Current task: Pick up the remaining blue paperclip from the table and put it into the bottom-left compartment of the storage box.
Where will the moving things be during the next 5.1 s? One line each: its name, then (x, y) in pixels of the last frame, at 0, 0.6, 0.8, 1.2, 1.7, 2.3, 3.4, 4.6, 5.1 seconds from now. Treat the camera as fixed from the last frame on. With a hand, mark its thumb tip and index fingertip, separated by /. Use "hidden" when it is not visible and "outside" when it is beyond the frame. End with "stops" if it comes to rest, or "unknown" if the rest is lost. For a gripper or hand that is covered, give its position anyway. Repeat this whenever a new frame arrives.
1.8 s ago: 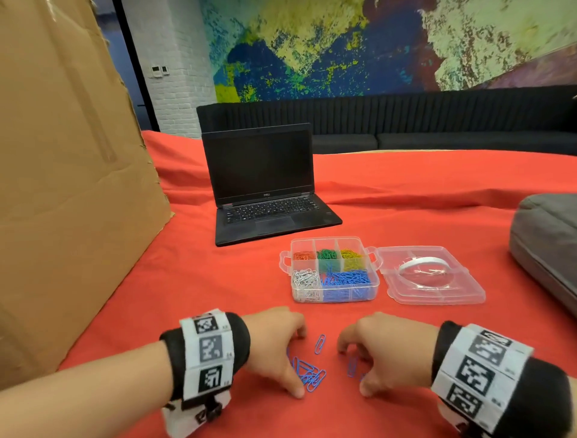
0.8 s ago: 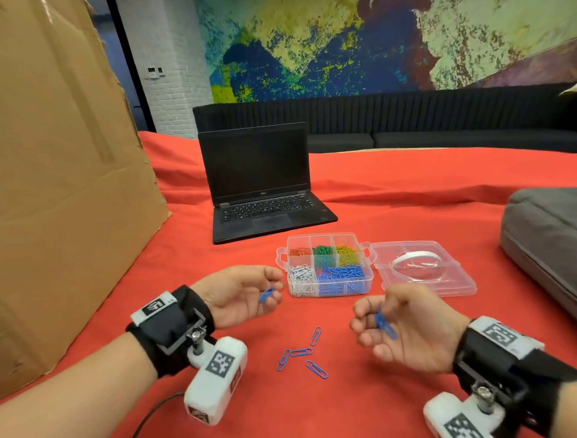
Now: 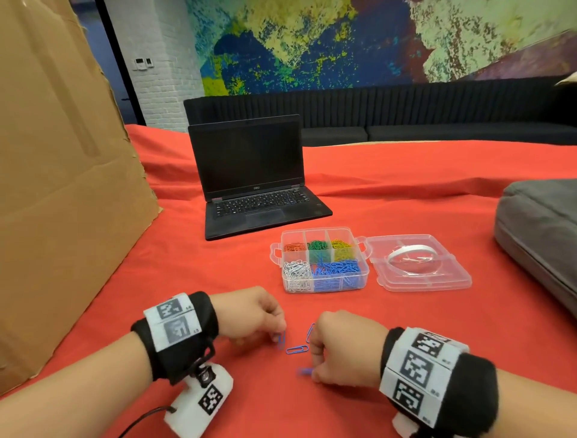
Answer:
blue paperclip: (311, 332) (311, 332) (308, 335) (329, 335) (329, 348) (365, 358) hidden hidden hidden
blue paperclip: (297, 349) (298, 350) (297, 352) (304, 355) (285, 308) hidden hidden hidden hidden
small bunch of blue paperclips: (362, 324) (350, 325) hidden hidden hidden hidden hidden hidden hidden
left hand: (285, 329)/(280, 337) (301, 344)/(287, 344) (281, 349)/(278, 352) (298, 353)/(297, 348) (279, 311)/(280, 315) (333, 239)/(334, 244) (298, 282)/(303, 282) (300, 278)/(300, 282) (300, 274)/(310, 266)
right hand: (308, 367)/(321, 359) (340, 316)/(331, 320) (310, 325)/(302, 327) (336, 339)/(338, 334) (329, 336)/(335, 332) (371, 354)/(371, 357) (337, 279)/(310, 277) (329, 281)/(301, 270) (331, 280)/(305, 274)

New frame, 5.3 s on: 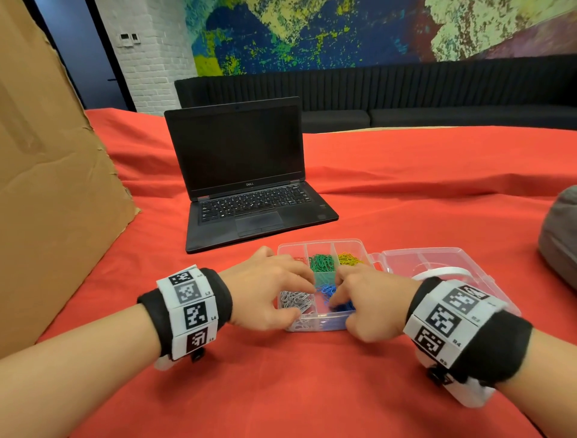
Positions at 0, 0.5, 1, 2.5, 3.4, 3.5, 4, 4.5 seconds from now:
left hand: (300, 312)/(316, 300) (301, 318)/(312, 314) (297, 328)/(296, 325) (297, 332)/(284, 327) (282, 310)/(313, 311) (277, 304)/(304, 307) (287, 319)/(288, 323) (288, 322)/(286, 322)
right hand: (344, 315)/(329, 313) (344, 319)/(310, 310) (344, 321)/(327, 320) (347, 319)/(341, 316) (346, 322)/(324, 317) (344, 323)/(317, 314) (349, 325)/(333, 324) (347, 312)/(313, 286)

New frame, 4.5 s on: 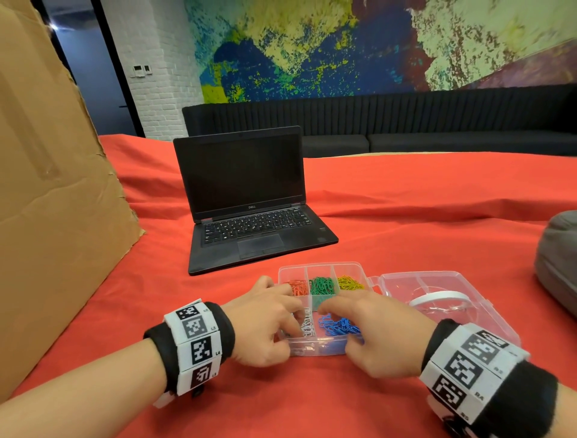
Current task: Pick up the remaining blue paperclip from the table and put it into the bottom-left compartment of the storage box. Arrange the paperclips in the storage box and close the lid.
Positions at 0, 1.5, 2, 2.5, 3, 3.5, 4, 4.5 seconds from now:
clear plastic lid with white handle: (442, 304) (442, 304) (442, 304) (429, 317) (458, 267) (345, 288) (345, 304) (349, 302)
left hand: (288, 345)/(286, 346) (287, 346)/(279, 346) (288, 341)/(289, 336) (287, 288)/(288, 278) (296, 304)/(291, 279) (284, 295)/(290, 287) (298, 288)/(295, 276) (300, 291)/(295, 278)
right hand: (346, 335)/(312, 309) (336, 336)/(314, 325) (337, 338)/(315, 325) (406, 304)/(387, 287) (466, 257)/(434, 260) (354, 273)/(355, 280) (355, 284)/(348, 298) (364, 300)/(365, 278)

